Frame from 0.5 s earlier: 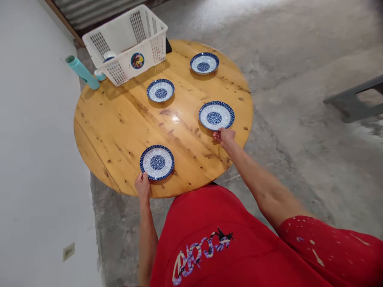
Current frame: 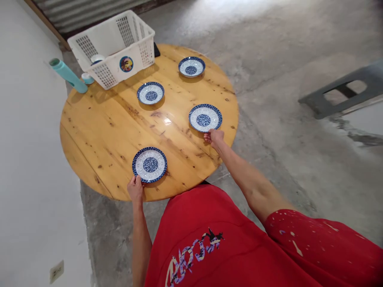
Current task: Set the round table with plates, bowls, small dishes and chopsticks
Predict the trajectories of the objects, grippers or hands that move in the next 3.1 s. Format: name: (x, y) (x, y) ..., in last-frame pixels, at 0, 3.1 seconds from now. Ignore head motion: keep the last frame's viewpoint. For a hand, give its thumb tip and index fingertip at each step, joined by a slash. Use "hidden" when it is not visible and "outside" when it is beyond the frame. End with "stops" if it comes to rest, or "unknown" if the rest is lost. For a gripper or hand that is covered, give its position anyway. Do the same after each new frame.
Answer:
left hand: (140, 174)/(141, 181) (125, 184)/(129, 185)

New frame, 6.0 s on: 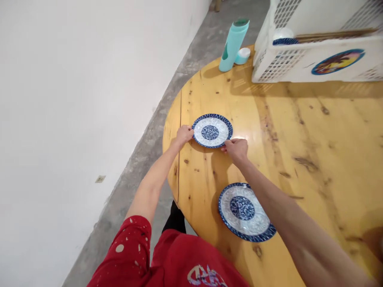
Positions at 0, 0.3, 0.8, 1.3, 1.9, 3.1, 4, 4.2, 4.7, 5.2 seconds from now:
blue and white plate: (245, 211) (245, 211) (245, 211) (245, 211) (245, 211) (245, 211) (249, 204) (247, 205) (241, 201) (237, 198)
blue and white plate: (212, 131) (198, 120) (196, 110) (199, 107) hidden (205, 104) stops
left hand: (193, 132)/(194, 136) (182, 122)/(183, 125) (181, 111)/(182, 115) (185, 106)/(183, 110) unknown

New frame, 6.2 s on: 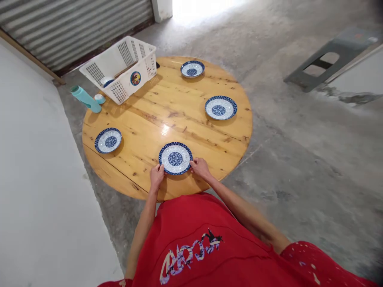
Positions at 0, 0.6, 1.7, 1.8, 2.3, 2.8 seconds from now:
right hand: (192, 163)/(190, 168) (196, 162)/(197, 169) (208, 176)/(208, 177) (205, 175)/(205, 177) (200, 178)/(202, 179) (200, 178)/(202, 179)

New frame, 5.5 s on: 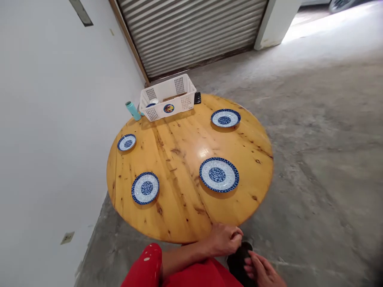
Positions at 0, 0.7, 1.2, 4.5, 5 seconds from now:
left hand: (245, 237)/(245, 234) (342, 207)/(345, 210) (344, 134)/(346, 137) (155, 115)/(154, 120) (154, 107)/(152, 113)

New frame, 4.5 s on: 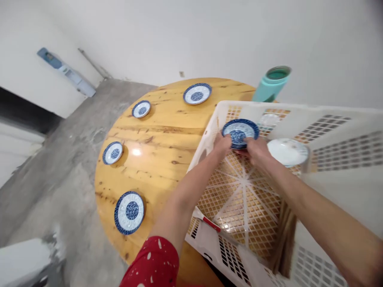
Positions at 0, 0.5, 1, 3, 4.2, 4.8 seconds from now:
stack of blue and white bowls: (240, 133) (259, 130) (183, 130) (171, 144) stops
blue and white bowl: hidden hidden hidden (160, 138) (138, 211) (135, 211)
left hand: (230, 134)/(226, 131) (243, 132)/(238, 127) (172, 130)/(175, 129) (138, 141)/(145, 143) (122, 211)/(125, 212) (94, 242)/(98, 245)

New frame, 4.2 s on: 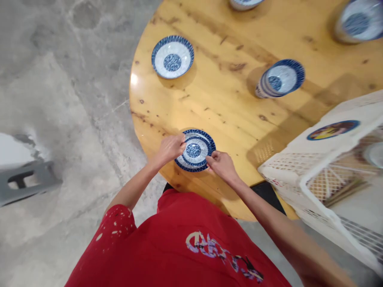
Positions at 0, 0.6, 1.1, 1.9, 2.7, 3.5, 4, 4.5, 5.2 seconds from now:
blue and white bowl: (282, 77) (282, 77) (282, 77) (282, 77) (282, 77) (282, 77) (281, 81) (264, 44) (171, 63)
left hand: (181, 144)/(182, 146) (154, 167)/(155, 170) (166, 207)/(168, 209) (92, 155)/(96, 158) (130, 67)/(133, 74) (276, 51)/(270, 59) (278, 59)/(287, 62) outside/(272, 13) (164, 44)/(174, 48)
right hand: (206, 159)/(209, 164) (219, 188)/(220, 196) (214, 220)/(213, 218) (129, 174)/(137, 176) (140, 90)/(139, 98) unknown

